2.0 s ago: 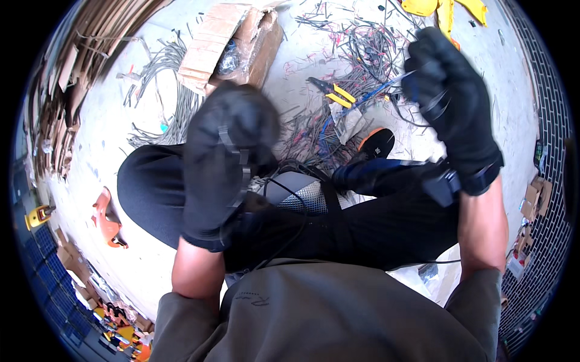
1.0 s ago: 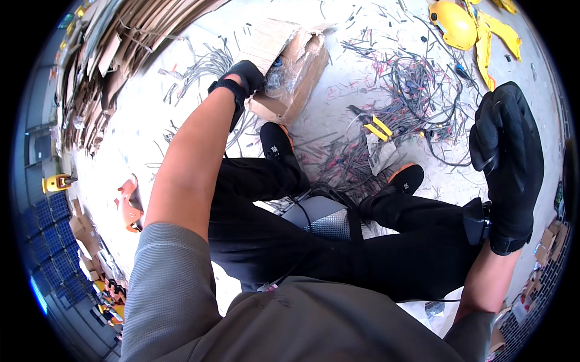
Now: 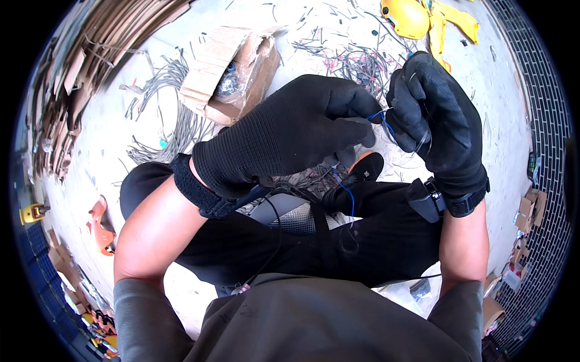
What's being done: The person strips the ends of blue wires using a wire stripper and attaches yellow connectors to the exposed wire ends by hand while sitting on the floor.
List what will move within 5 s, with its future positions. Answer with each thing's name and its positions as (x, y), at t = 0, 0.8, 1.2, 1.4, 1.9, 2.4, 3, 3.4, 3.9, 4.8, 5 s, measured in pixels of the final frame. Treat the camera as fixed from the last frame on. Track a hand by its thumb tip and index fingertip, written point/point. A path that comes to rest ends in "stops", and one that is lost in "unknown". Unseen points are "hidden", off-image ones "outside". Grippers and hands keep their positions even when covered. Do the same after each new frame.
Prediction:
thin blue wire: (379, 116) (355, 103) (362, 118) (360, 120) (330, 96) (301, 61) (302, 71) (308, 74) (290, 99) (346, 112) (342, 110)
left hand: (366, 130)/(375, 118) (328, 121)/(337, 107) (344, 122)/(355, 94) (341, 120)/(350, 100) (313, 91)/(332, 90) (281, 97)/(300, 56) (284, 59)/(309, 66) (278, 64)/(311, 61) (224, 59)/(247, 47) (333, 125)/(343, 101) (325, 127)/(332, 111)
right hand: (440, 66)/(414, 91) (432, 65)/(403, 79) (414, 69)/(392, 85) (408, 72)/(387, 88) (384, 90)/(370, 111) (391, 83)/(382, 101) (348, 126)/(338, 115) (351, 133)/(339, 146) (354, 137)/(346, 148) (357, 123)/(360, 117) (363, 113)/(363, 116)

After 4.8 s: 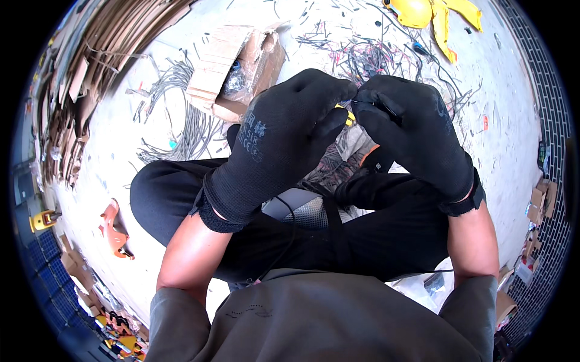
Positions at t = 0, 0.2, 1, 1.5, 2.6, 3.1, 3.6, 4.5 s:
thin blue wire: (353, 101) (349, 99) (346, 105) (349, 105) (316, 98) (346, 93) (352, 101) (344, 104)
left hand: (340, 114)/(349, 89) (333, 117)/(338, 101) (334, 111)/(342, 104) (337, 108)/(344, 109) (332, 106)/(333, 95) (328, 101)/(337, 96) (332, 105)/(341, 101) (339, 111)/(342, 102)
right hand: (365, 112)/(367, 106) (370, 102)/(370, 104) (356, 128)/(356, 124) (353, 128)/(357, 122) (381, 92)/(369, 76) (361, 103)/(352, 102) (368, 100)/(359, 81) (363, 103)/(361, 104)

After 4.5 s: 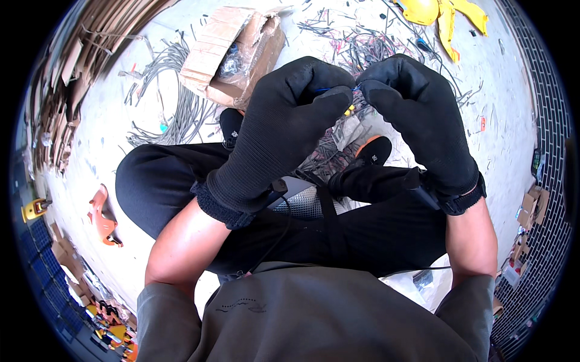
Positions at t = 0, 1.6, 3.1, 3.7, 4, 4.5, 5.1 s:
thin blue wire: (352, 89) (353, 79) (327, 77) (336, 72) (335, 70) (350, 71) (351, 78)
left hand: (345, 96)/(349, 87) (341, 90)/(347, 87) (316, 108)/(327, 74) (320, 95)/(338, 78) (319, 86)/(336, 71) (333, 86)/(349, 75) (335, 94)/(344, 78)
right hand: (372, 90)/(368, 91) (372, 94)/(364, 85) (350, 87)/(338, 77) (349, 88)/(341, 98) (348, 84)/(340, 95) (362, 79)/(348, 89) (370, 82)/(360, 89)

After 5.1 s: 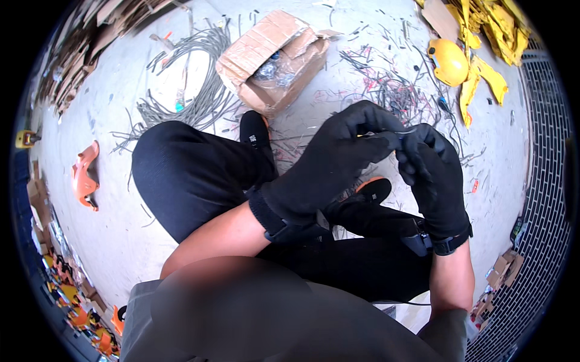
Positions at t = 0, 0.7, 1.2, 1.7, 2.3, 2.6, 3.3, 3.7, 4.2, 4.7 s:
thin blue wire: (403, 133) (401, 141) (445, 125) (422, 131) (389, 140) (392, 132) (407, 135) (415, 136) (402, 145) (404, 155)
left hand: (390, 143)/(399, 131) (384, 140)/(394, 135) (367, 131)/(382, 120) (366, 131)/(381, 114) (381, 147)/(390, 136) (370, 123)/(379, 122) (380, 150)/(381, 142) (337, 111)/(345, 85) (378, 148)/(384, 145) (388, 158)/(393, 149)
right hand: (415, 140)/(405, 143) (411, 141)/(406, 148) (447, 125)/(442, 134) (418, 146)/(418, 142) (382, 152)/(384, 137) (403, 146)/(398, 141) (397, 152)/(399, 143) (423, 146)/(427, 137) (415, 156)/(416, 144) (421, 168)/(414, 162)

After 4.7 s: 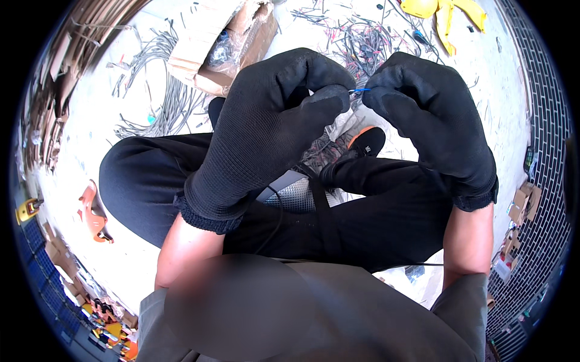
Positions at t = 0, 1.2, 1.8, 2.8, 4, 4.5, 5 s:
yellow-handled wire stripper: (330, 82) (330, 82) (330, 82) (330, 82) (330, 82) (313, 44) (294, 16)
thin blue wire: (361, 91) (366, 48) (394, 64) (353, 89) (256, 43) (271, 52) (262, 53)
left hand: (337, 100)/(345, 88) (274, 59)/(283, 64) (294, 68)/(278, 23) (339, 96)/(349, 93) (254, 55)/(262, 59) (269, 61)/(277, 58) (265, 61)/(273, 59)
right hand: (390, 102)/(379, 97) (444, 63)/(432, 51) (413, 74)/(407, 61) (390, 82)/(377, 70) (329, 83)/(339, 77) (324, 97)/(330, 87) (321, 80)/(326, 88)

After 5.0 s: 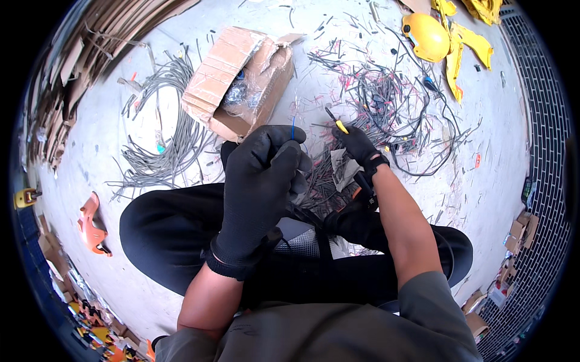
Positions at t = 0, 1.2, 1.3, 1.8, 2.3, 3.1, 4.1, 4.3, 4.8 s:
yellow-handled wire stripper: (339, 124) (434, 183) (454, 178) (406, 155) (404, 170) (408, 174) (415, 183) (411, 185) (405, 194)
thin blue wire: (293, 132) (244, 86) (280, 89) (338, 136) (356, 153) (361, 160) (359, 171) (362, 174) (359, 183)
left hand: (296, 145)/(303, 139) (245, 102)/(274, 94) (280, 111)/(301, 108) (333, 154)/(334, 160) (340, 180)/(347, 175) (344, 184)/(354, 172) (339, 199)/(350, 171) (342, 200)/(352, 170) (344, 198)/(352, 169)
right hand: (335, 130)/(338, 137) (381, 177)/(370, 172) (391, 176)/(386, 152) (391, 176)/(392, 125) (392, 170)/(394, 126) (393, 175)/(395, 138) (391, 175)/(398, 138) (387, 187)/(400, 139) (376, 198)/(387, 141)

